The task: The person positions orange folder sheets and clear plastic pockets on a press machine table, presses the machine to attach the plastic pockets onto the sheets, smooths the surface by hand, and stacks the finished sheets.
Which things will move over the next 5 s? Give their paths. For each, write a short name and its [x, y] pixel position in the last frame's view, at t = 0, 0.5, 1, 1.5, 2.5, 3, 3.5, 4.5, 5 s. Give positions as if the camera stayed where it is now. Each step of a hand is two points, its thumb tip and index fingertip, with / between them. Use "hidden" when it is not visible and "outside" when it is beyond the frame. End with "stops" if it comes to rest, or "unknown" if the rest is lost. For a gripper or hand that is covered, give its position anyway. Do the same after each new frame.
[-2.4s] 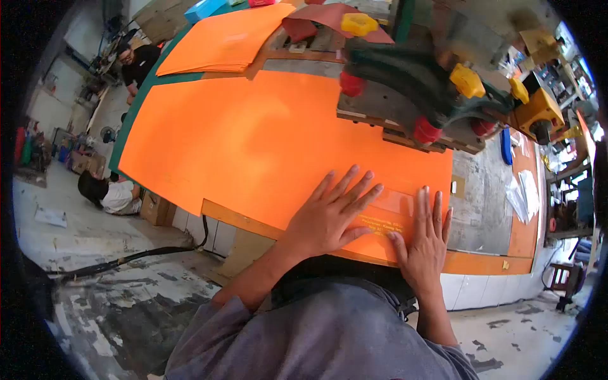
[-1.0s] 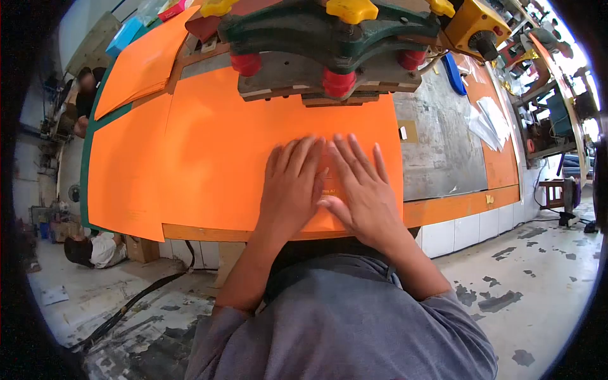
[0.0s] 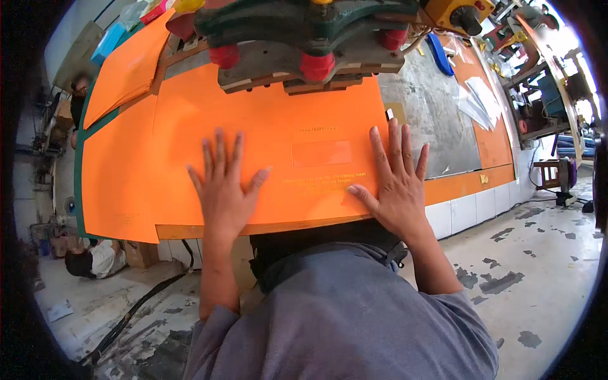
orange folder sheet with clear pocket: [266, 147] [268, 151] [268, 151] [270, 151] [130, 131] [114, 86] [121, 76] [120, 63] [125, 65]
left hand: [264, 171]/[239, 133] [352, 224]/[354, 180] [302, 210]/[299, 179] [172, 139]/[145, 135] [53, 147]/[57, 156] [101, 136]/[91, 133] [134, 105]/[123, 104] [142, 76]/[136, 75] [144, 70]/[135, 69]
right hand: [349, 185]/[376, 129] [363, 185]/[375, 140] [379, 183]/[367, 159] [380, 187]/[371, 158] [364, 183]/[371, 154] [365, 181]/[373, 153] [362, 181]/[370, 155] [361, 180]/[371, 154] [364, 177]/[377, 153]

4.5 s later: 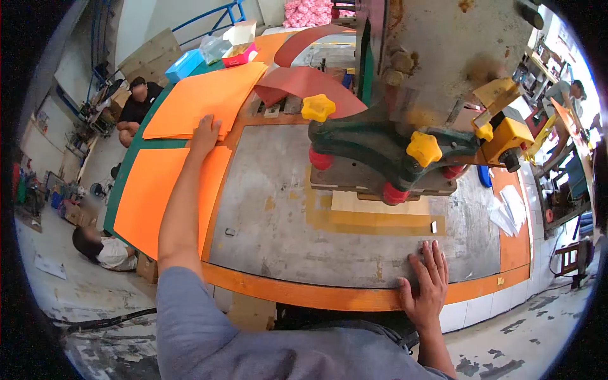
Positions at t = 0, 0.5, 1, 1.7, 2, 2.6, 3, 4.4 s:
orange folder sheet with clear pocket: [201, 101] [209, 112] stops
orange folder sheet with gold print: [161, 198] [161, 198] [161, 198] [161, 198] [161, 198] [174, 196] [212, 210] [297, 232]
left hand: [217, 120]/[210, 116] [218, 114]/[208, 108] [213, 183]/[201, 167] [210, 238]/[198, 219] [203, 232]/[192, 214] [181, 230]/[177, 225] [255, 236]/[251, 223] [293, 258]/[288, 232]

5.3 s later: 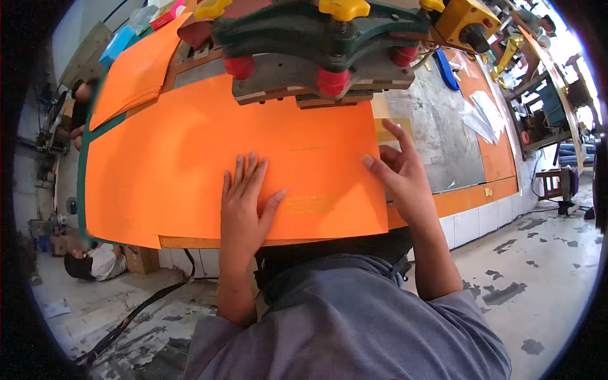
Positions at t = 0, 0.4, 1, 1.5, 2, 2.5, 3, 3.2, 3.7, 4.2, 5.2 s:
orange folder sheet with gold print: [269, 161] [288, 160] [293, 158] [276, 116] [250, 117] [250, 122] [253, 125] [254, 125] [262, 117] [251, 111] [254, 123]
left hand: [278, 191]/[261, 159] [190, 156]/[179, 141] [177, 116]/[167, 116] [165, 88]/[162, 97] [158, 84]/[158, 89] [159, 86]/[159, 88] [159, 81]/[160, 86] [161, 78]/[162, 81] [163, 84]/[164, 83] [166, 89]/[164, 86] [161, 88]/[158, 81]
right hand: [371, 160]/[383, 126] [410, 151]/[416, 119] [395, 101]/[395, 101] [388, 62]/[384, 49] unknown

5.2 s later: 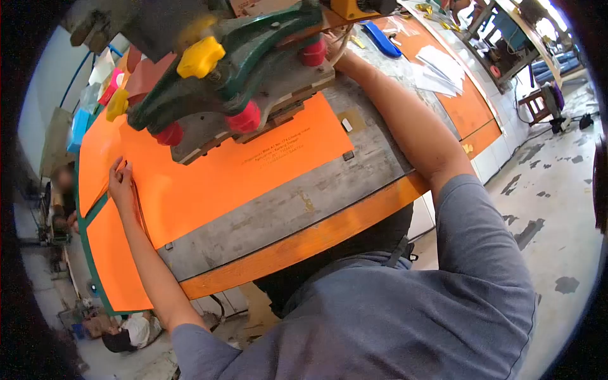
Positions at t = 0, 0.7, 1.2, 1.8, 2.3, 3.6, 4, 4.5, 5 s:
orange folder sheet with gold print: [220, 161] [221, 158] [222, 159] [225, 155] [226, 153] [227, 155] [227, 154] [223, 155] [213, 149]

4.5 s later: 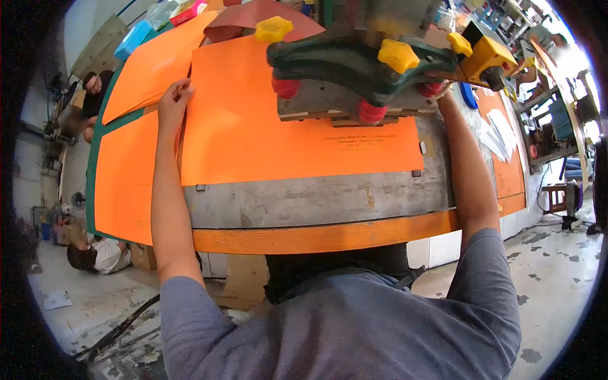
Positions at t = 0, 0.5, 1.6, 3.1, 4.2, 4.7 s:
orange folder sheet with gold print: [290, 123] [282, 114] [294, 126] stops
left hand: [192, 85]/[189, 80] [192, 87]/[190, 82] [315, 208]/[305, 174] [333, 203]/[331, 171] [338, 217]/[340, 184] [339, 221]/[335, 187]
right hand: [412, 80]/[410, 71] [420, 98]/[418, 90] [399, 192]/[410, 157] [412, 190]/[432, 155] [415, 195]/[424, 177] [421, 199]/[426, 194]

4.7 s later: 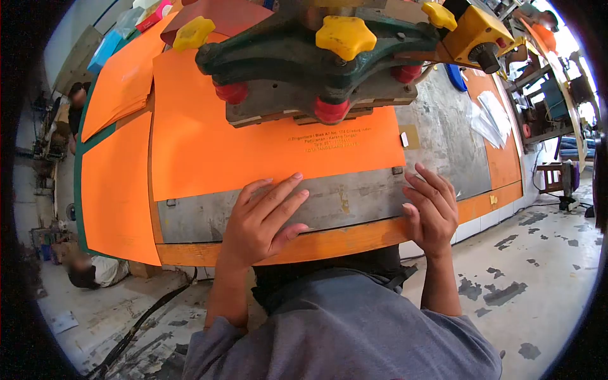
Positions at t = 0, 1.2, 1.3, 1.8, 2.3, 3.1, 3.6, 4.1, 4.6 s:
left hand: [308, 231]/[302, 194] [277, 239]/[266, 242] [278, 238]/[266, 242] [299, 215]/[287, 197] [297, 210]/[285, 187] [296, 211]/[283, 195] [293, 218]/[281, 198] [293, 218]/[283, 200] [287, 211]/[278, 199]
right hand: [402, 201]/[409, 194] [418, 225]/[420, 223] [419, 224]/[420, 223] [418, 222]/[419, 218] [423, 221]/[420, 219] [424, 219]/[419, 216] [417, 217]/[414, 214] [420, 197]/[421, 191] [491, 112]/[493, 113]

